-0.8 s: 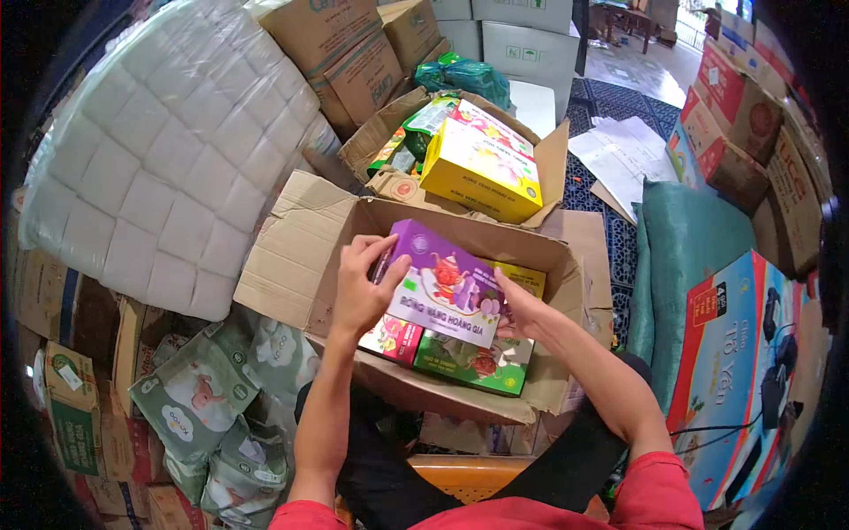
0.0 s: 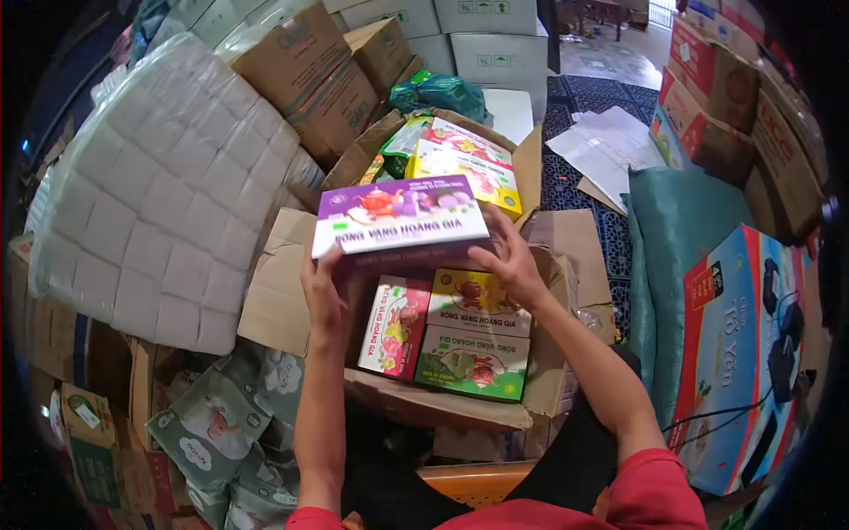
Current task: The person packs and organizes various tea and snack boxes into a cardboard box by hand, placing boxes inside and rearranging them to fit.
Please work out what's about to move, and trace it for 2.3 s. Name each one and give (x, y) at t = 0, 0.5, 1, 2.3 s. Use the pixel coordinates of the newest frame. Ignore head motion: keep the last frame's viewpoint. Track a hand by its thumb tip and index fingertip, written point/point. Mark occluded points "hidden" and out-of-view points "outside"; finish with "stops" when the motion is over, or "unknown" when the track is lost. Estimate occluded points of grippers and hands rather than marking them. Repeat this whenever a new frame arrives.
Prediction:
purple and white tea box: (401, 221) (463, 120) (479, 133) (468, 138)
left hand: (334, 245)/(331, 226) (426, 103)/(419, 98) (447, 123)/(447, 110) (465, 296)/(444, 289)
right hand: (472, 250)/(481, 209) (503, 204)/(510, 193) (490, 219)/(501, 197) (491, 315)/(521, 287)

